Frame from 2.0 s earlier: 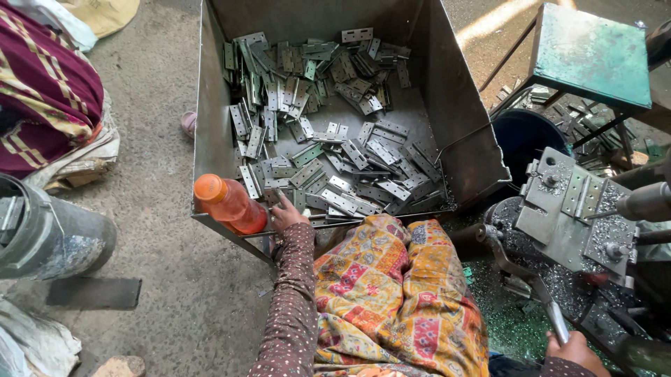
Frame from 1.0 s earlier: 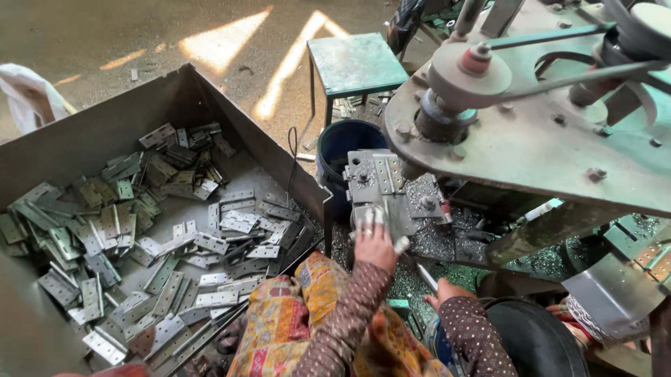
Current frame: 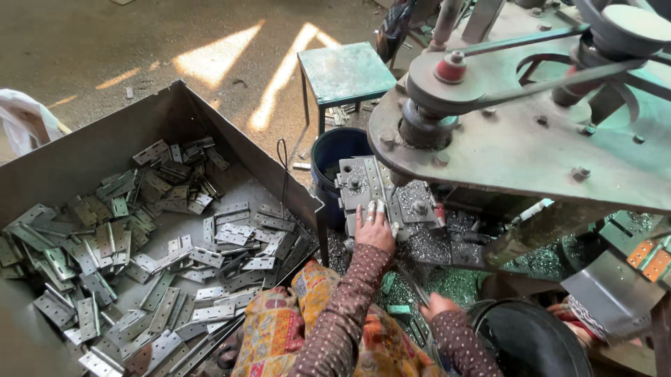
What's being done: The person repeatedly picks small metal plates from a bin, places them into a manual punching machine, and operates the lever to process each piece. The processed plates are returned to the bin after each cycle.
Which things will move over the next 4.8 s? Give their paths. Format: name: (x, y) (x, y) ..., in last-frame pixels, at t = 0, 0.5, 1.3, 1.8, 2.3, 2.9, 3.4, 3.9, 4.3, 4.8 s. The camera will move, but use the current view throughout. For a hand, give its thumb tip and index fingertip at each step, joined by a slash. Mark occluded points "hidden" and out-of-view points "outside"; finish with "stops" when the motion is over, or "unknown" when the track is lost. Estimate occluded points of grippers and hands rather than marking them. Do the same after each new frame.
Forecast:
metal machine lever: (413, 285) (415, 279) (408, 286) (411, 264) (410, 266) (412, 266) (415, 268) (413, 278) (411, 285) (414, 276)
steel hinge plate: (385, 205) (381, 193) (379, 180) (392, 223) (369, 211) (386, 221) (391, 215) (386, 199) (385, 203) (385, 196)
left hand: (389, 223)/(384, 210) (384, 217)/(380, 219) (383, 204)/(380, 204) (395, 246)/(391, 233) (397, 219)/(392, 212) (391, 245)/(375, 224) (395, 237)/(387, 231) (396, 216)/(382, 210) (390, 225)/(383, 219) (390, 217)/(383, 213)
right hand: (419, 302)/(430, 303) (417, 298)/(432, 300) (412, 303)/(425, 303) (421, 273)/(436, 270) (423, 277)/(436, 269) (421, 275)/(434, 271) (421, 279)/(434, 283) (414, 297)/(425, 295) (415, 304)/(425, 300) (417, 301)/(430, 301)

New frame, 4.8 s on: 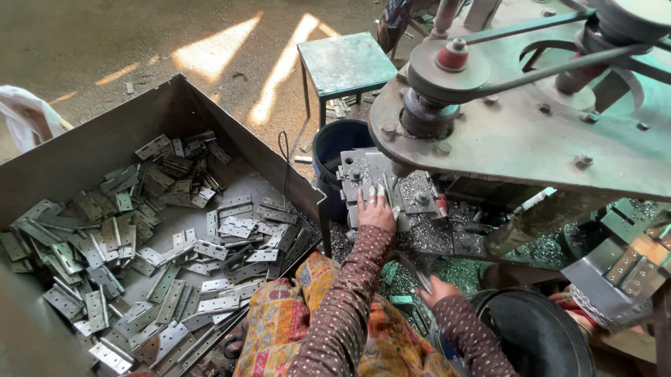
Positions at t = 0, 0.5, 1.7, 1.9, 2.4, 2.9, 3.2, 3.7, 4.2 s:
metal machine lever: (415, 272) (415, 270) (416, 253) (418, 250) (416, 250) (413, 265) (413, 267) (413, 277) (416, 272)
steel hinge plate: (386, 192) (382, 182) (379, 169) (379, 169) (379, 169) (379, 169) (379, 169) (379, 164) (381, 162)
steel hinge plate: hidden hidden hidden (203, 288) (210, 290) (353, 206) (388, 216) (387, 198) (390, 197)
left hand: (391, 213)/(384, 209) (384, 209)/(382, 205) (246, 284)/(237, 263) (209, 303)/(218, 279) (222, 293)/(219, 288) (355, 227)/(360, 212) (401, 250)/(378, 232) (387, 222)/(383, 215) (388, 225)/(385, 221)
right hand: (418, 297)/(431, 296) (418, 294)/(429, 295) (425, 281)/(443, 281) (426, 279)/(443, 279) (424, 279)/(439, 275) (419, 289)/(433, 285) (414, 290)/(431, 285) (416, 297)/(428, 298) (421, 295)/(430, 295)

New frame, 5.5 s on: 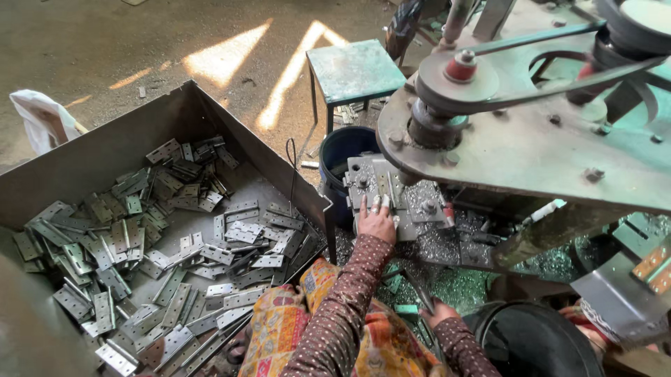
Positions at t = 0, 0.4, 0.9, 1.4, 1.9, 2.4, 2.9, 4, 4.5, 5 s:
metal machine lever: (417, 288) (416, 292) (421, 272) (420, 271) (423, 275) (419, 290) (418, 290) (422, 287) (423, 263) (420, 262)
steel hinge plate: (387, 186) (389, 185) (403, 238) (383, 208) (395, 219) (397, 208) (395, 202) (388, 181) (394, 179) (394, 179)
left hand: (389, 221)/(387, 219) (392, 210)/(390, 210) (406, 258)/(402, 241) (404, 217)/(397, 209) (395, 252)/(385, 230) (397, 234)/(391, 225) (396, 222)/(391, 219) (401, 215)/(397, 215) (263, 277)/(257, 261) (240, 283)/(241, 271)
right hand: (419, 312)/(428, 310) (418, 309)/(430, 307) (422, 291)/(439, 289) (425, 295)/(439, 290) (426, 297)/(439, 296) (421, 309)/(432, 309) (420, 308)/(431, 306) (424, 305)/(436, 303) (435, 292)/(452, 290) (434, 290)/(452, 292)

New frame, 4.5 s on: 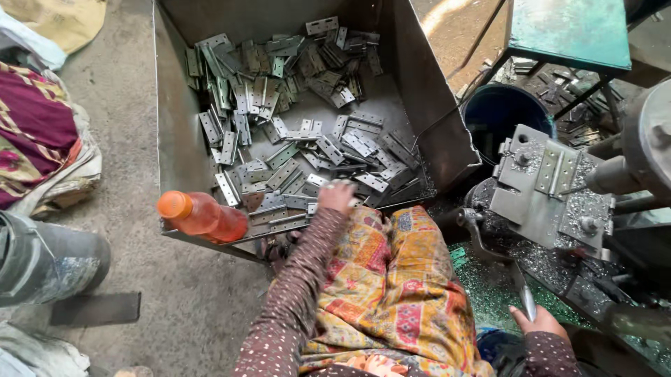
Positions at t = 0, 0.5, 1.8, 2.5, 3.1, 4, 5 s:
metal machine lever: (517, 274) (514, 272) (517, 289) (519, 289) (523, 292) stops
steel hinge plate: hidden (329, 192) (528, 214) (526, 217) (530, 237) (532, 307) (531, 221)
left hand: (352, 202)/(353, 185) (326, 195)/(332, 185) (492, 226)/(513, 212) (501, 227)/(509, 210) (502, 238)/(510, 223) (520, 315)/(524, 293) (508, 245)/(496, 223)
right hand: (511, 307)/(528, 315) (511, 305)/(528, 316) (503, 310)/(518, 318) (506, 312)/(521, 319) (517, 303)/(533, 296) (550, 305)/(541, 296) (533, 299)/(535, 290)

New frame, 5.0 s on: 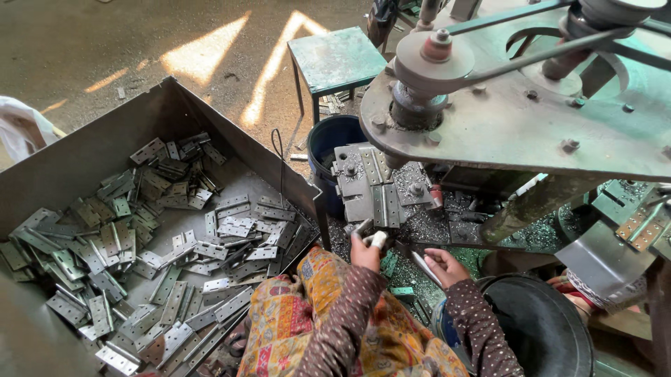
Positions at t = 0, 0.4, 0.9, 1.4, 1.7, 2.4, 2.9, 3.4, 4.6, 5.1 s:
metal machine lever: (415, 258) (413, 257) (412, 273) (413, 273) (416, 269) (411, 271) (413, 256) (414, 258) (415, 271) (413, 269)
steel hinge plate: (386, 205) (386, 203) (383, 194) (381, 186) (380, 188) (377, 171) (383, 198) (389, 204) (389, 194) (382, 185)
left hand: (382, 232)/(367, 220) (396, 228)/(387, 216) (387, 218)/(383, 208) (384, 210)/(383, 203) (382, 208)/(380, 201) (380, 194)/(379, 192) (385, 233)/(383, 227) (395, 213)/(390, 207) (386, 215)/(384, 208) (383, 207)/(380, 202)
right hand: (427, 259)/(427, 252) (419, 267)/(426, 262) (413, 292)/(424, 291) (419, 290)/(428, 290) (420, 289)/(431, 288) (418, 292)/(429, 292) (419, 266)/(432, 261) (418, 267)/(432, 259) (414, 291)/(423, 289) (413, 291)/(424, 283)

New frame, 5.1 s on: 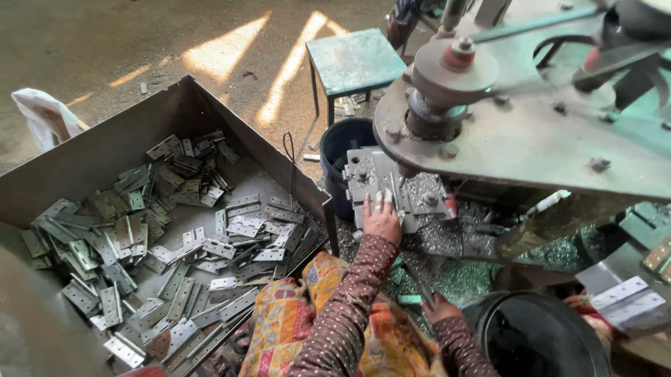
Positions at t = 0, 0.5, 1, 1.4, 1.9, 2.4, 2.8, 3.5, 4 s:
metal machine lever: (419, 283) (418, 285) (419, 288) (431, 263) (430, 260) (423, 266) (424, 277) (420, 283) (422, 288)
steel hinge plate: (392, 195) (390, 188) (388, 182) (387, 176) (387, 176) (387, 176) (387, 176) (389, 167) (387, 160)
steel hinge plate: hidden hidden hidden hidden (237, 293) (265, 252) (385, 216) (396, 201) (394, 193)
left hand: (391, 217)/(388, 212) (393, 216)/(390, 215) (398, 221)/(394, 225) (269, 275)/(264, 260) (238, 295)/(239, 286) (255, 264)/(250, 244) (387, 235)/(370, 215) (396, 230)/(392, 224) (396, 218)/(391, 212)
right hand: (418, 305)/(430, 298) (414, 304)/(426, 298) (422, 301)/(436, 294) (436, 290)/(454, 291) (435, 286)/(453, 290) (426, 291)/(441, 287) (424, 300)/(442, 298) (421, 306)/(432, 303) (423, 308)/(434, 303)

